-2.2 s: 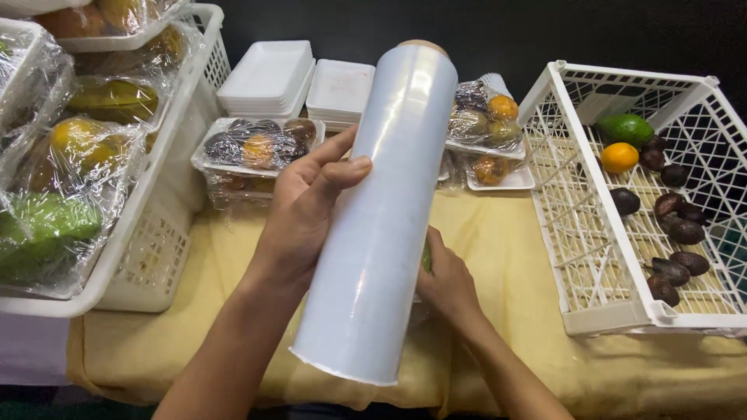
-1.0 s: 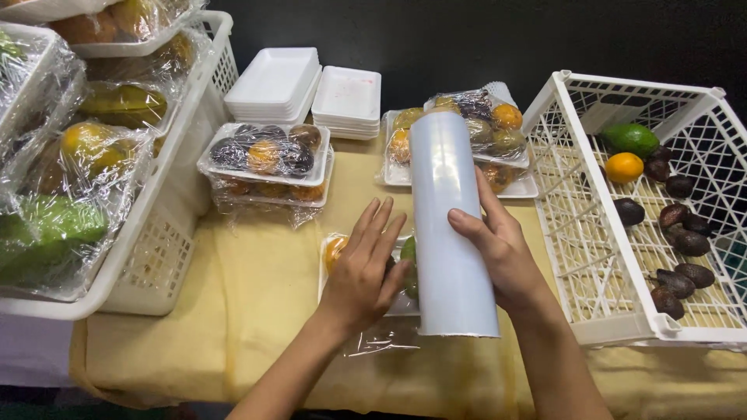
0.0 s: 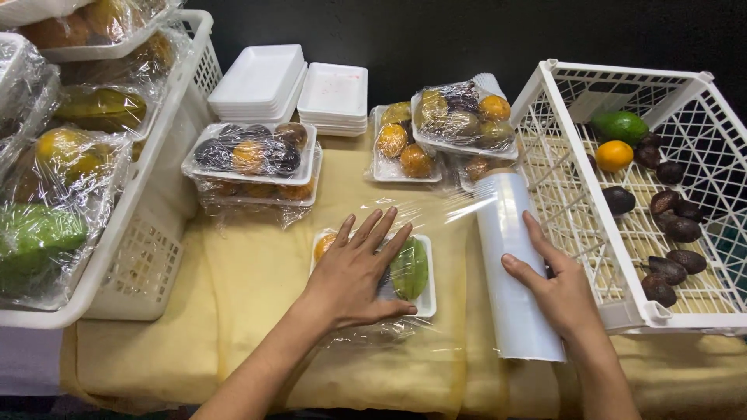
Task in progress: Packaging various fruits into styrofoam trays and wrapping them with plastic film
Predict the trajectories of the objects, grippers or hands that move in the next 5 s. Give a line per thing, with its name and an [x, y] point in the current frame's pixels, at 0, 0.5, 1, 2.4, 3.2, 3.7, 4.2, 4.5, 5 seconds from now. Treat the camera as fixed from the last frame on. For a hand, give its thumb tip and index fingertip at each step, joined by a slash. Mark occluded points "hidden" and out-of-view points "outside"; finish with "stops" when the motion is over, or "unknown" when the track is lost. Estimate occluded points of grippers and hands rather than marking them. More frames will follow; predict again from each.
left hand: [415, 315]/[410, 227] [409, 310]/[409, 226] [469, 286]/[481, 248] [467, 273]/[481, 247] [466, 276]/[488, 256] [484, 277]/[483, 277] [460, 296]/[474, 292] [488, 298]/[495, 293] [493, 356]/[483, 316]
right hand: [507, 259]/[525, 216] [501, 265]/[519, 222] [495, 265]/[497, 234] [488, 276]/[485, 263] [507, 270]/[511, 241] [496, 257]/[520, 220] stops

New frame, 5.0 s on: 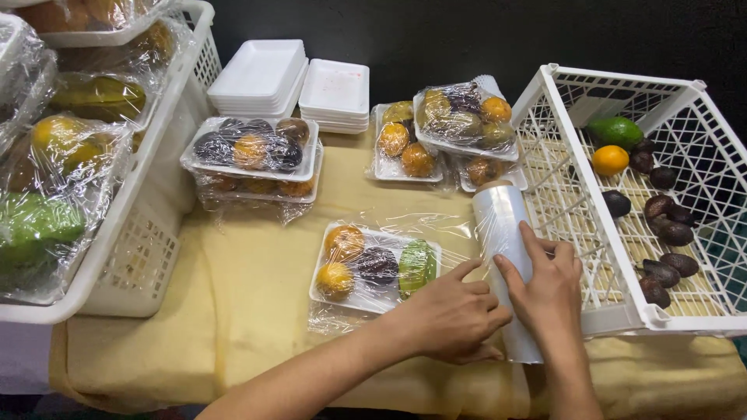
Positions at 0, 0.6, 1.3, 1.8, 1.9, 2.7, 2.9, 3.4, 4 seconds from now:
left hand: [501, 358]/[491, 318] [454, 347]/[456, 352] [483, 248]/[493, 246] [462, 221]/[468, 222] [456, 222]/[465, 220] [458, 198]/[462, 203] [445, 197]/[454, 196] [420, 192]/[432, 181] [446, 180]/[445, 162]
right hand: [500, 260]/[523, 224] [500, 260]/[522, 224] [509, 257]/[524, 225] [508, 257]/[524, 225] [509, 257]/[525, 226] [508, 260]/[522, 226] [505, 260]/[521, 226] [503, 262]/[515, 228] [515, 263]/[533, 228]

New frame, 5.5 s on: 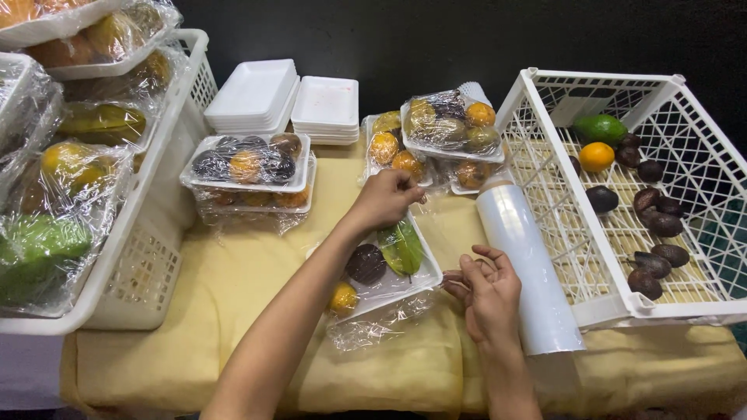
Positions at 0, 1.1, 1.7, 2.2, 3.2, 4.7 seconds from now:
foam tray with two oranges, dark fruit and green starfruit: [376, 266] [384, 257] [387, 261] [388, 262] [390, 262] [387, 284]
left hand: [421, 193]/[418, 199] [407, 180]/[433, 165] [411, 176]/[427, 166] [425, 159]/[425, 144] [363, 213]/[362, 218] [381, 222]/[385, 210]
right hand: [465, 258]/[473, 251] [435, 283]/[437, 250] [404, 243]/[422, 199] [392, 252]/[415, 182] [433, 230]/[434, 203] [378, 275]/[393, 240]

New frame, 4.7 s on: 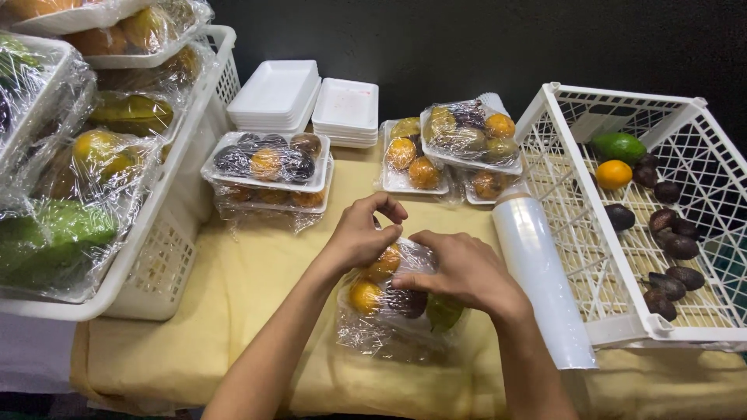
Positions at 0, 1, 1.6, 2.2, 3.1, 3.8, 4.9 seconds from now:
foam tray with two oranges, dark fruit and green starfruit: [403, 292] [417, 215] [419, 260] [417, 268] [415, 274] [416, 273] [373, 263]
left hand: [398, 229]/[403, 217] [398, 226]/[339, 188] [397, 271]/[377, 218] [397, 221]/[386, 236] [378, 231]/[397, 240] [374, 227]/[394, 233] [345, 242]/[340, 230]
right hand: [396, 282]/[410, 247] [452, 224]/[458, 227] [464, 227]/[465, 237] [463, 232]/[462, 235] [469, 253]/[453, 242] [459, 244]/[438, 228] [436, 239]/[424, 218]

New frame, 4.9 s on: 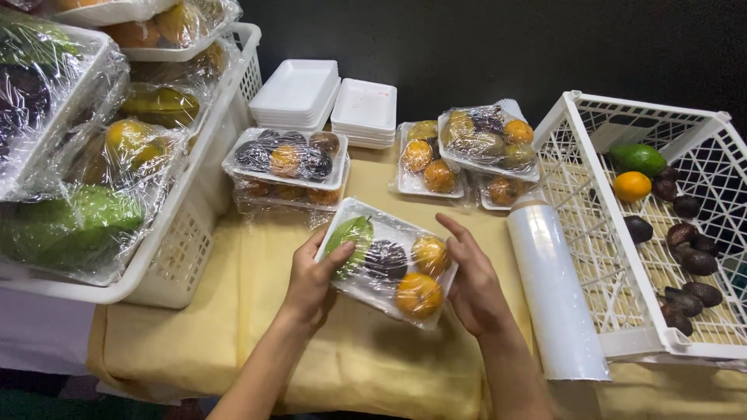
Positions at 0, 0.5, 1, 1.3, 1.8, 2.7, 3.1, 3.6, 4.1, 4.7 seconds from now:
foam tray with two oranges, dark fruit and green starfruit: [386, 261] [368, 250] [360, 263] [337, 275] [319, 292] [512, 102] [512, 104] [512, 109] stops
left hand: [360, 239]/[356, 227] [322, 259]/[305, 227] [335, 315]/[316, 258] [281, 309]/[282, 260] [246, 314]/[266, 282] [485, 144]/[475, 107] [492, 131]/[490, 104] [492, 137]/[484, 101] [379, 142]/[388, 130] [296, 108]/[298, 90]
right hand: [450, 240]/[438, 219] [415, 264]/[413, 233] [393, 296]/[408, 244] [361, 327]/[396, 253] [370, 298]/[393, 246] [570, 128]/[567, 107] [556, 130]/[555, 111] [554, 138]/[557, 122] [498, 112]/[498, 95] [333, 99]/[330, 86]

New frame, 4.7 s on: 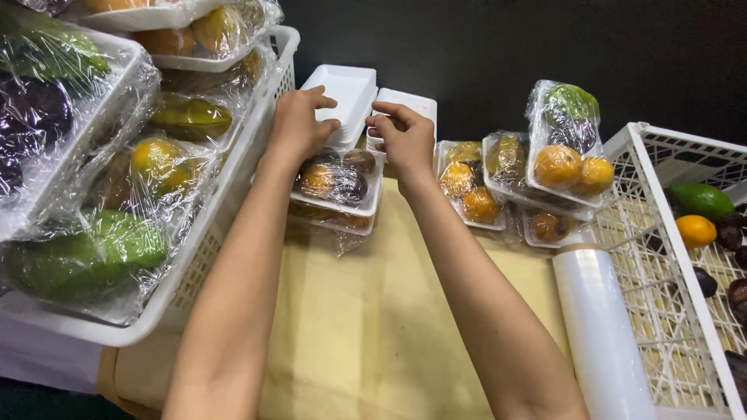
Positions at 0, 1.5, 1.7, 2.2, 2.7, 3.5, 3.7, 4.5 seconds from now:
empty white foam tray: [338, 96] [376, 75] [418, 89] [475, 243] [465, 284] [457, 300] stops
left hand: [332, 123]/[335, 104] [341, 78]/[357, 76] [360, 112]/[373, 110] [398, 249]/[418, 257] [416, 248]/[423, 241] [414, 252]/[419, 245] [412, 255]/[417, 243] [404, 258]/[411, 249]
right hand: [376, 120]/[374, 105] [421, 144]/[414, 131] [499, 139]/[470, 131] [527, 260]/[534, 215] [518, 307]/[530, 257] [514, 292]/[522, 265] stops

